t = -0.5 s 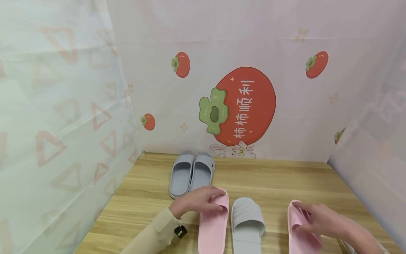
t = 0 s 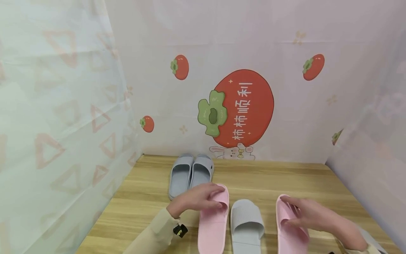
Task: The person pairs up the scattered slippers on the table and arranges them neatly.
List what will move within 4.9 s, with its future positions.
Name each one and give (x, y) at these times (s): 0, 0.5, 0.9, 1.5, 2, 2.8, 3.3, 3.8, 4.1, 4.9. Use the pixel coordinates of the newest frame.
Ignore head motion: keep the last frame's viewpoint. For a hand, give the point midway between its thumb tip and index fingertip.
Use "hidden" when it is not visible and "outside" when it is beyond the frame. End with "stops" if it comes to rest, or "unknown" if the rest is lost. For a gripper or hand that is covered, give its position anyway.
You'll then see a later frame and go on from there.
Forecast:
pink slipper: (213, 221) (215, 218) (217, 218) (219, 215) (219, 214) (220, 211) (219, 209) (218, 205) (218, 203) (219, 198)
pink slipper: (292, 231) (278, 226) (267, 223) (257, 222) (253, 219) (248, 215) (248, 215) (246, 211) (246, 209) (247, 203)
left hand: (224, 200) (224, 197) (227, 198) (228, 194) (228, 194) (229, 190) (229, 189) (229, 186) (229, 184) (230, 179)
right hand: (283, 213) (269, 208) (259, 203) (249, 200) (246, 198) (240, 198) (238, 196) (237, 193) (237, 190) (237, 185)

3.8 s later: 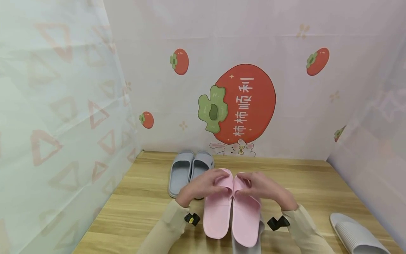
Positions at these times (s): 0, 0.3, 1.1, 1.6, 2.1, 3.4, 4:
pink slipper: (218, 203) (218, 201) (219, 196) (219, 192) (219, 189) hidden (224, 179)
pink slipper: (246, 209) (246, 207) (247, 201) (248, 197) (247, 194) (249, 186) (249, 183)
left hand: (229, 184) (229, 181) (231, 177) (232, 174) (232, 171) unknown
right hand: (237, 191) (237, 188) (238, 183) (238, 180) (237, 176) (239, 169) (240, 165)

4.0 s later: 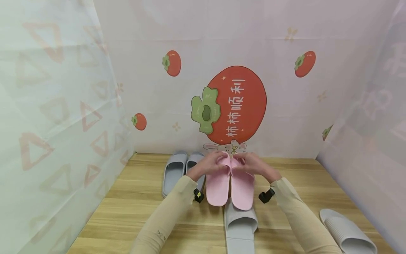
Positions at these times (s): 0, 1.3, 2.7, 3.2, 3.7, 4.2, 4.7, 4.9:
pink slipper: (242, 182) (241, 177) (242, 175) (241, 173) stops

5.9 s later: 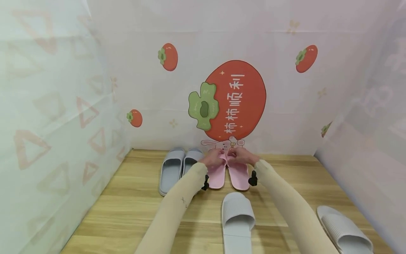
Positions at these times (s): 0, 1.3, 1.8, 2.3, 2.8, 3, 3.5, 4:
left hand: (225, 158) (224, 154) (227, 155) (228, 160) (231, 164) (232, 165) (236, 170) (237, 174)
right hand: (228, 160) (235, 161) (238, 164) (241, 165) (245, 167) (248, 168) (257, 173) (263, 178)

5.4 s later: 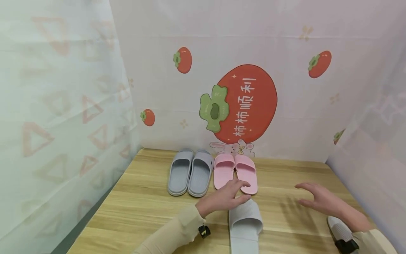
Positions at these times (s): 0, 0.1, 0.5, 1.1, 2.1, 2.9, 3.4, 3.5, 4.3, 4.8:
light gray ribbed slipper: (346, 235) (346, 235) (346, 235) (346, 235) (346, 235) (346, 232) (349, 234) (350, 235) (343, 231) (330, 222)
left hand: (251, 194) (250, 194) (251, 200) (254, 207) (254, 212) (252, 214) (252, 215) (252, 215) (252, 213) (254, 210)
right hand: (298, 196) (299, 197) (306, 203) (316, 207) (334, 216) (345, 226) (349, 233) (349, 234) (339, 220) (326, 208)

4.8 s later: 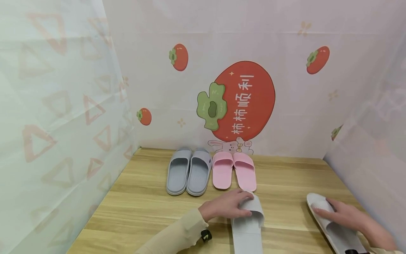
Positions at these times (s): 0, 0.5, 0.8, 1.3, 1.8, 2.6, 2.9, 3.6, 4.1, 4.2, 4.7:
light gray ribbed slipper: (247, 225) (251, 224) (252, 222) (254, 222) (257, 220) (260, 216) (263, 215) (265, 210) (267, 204) (268, 202) (267, 199)
light gray ribbed slipper: (336, 228) (330, 223) (326, 221) (316, 220) (310, 218) (297, 214) (297, 214) (297, 210) (296, 204) (296, 202) (295, 200)
left hand: (253, 208) (257, 206) (258, 205) (260, 204) (262, 202) (265, 198) (268, 198) (271, 191) (272, 185) (272, 184) (271, 181)
right hand: (325, 205) (318, 198) (314, 196) (304, 194) (296, 192) (284, 188) (284, 185) (286, 180) (288, 176) (288, 176) (286, 174)

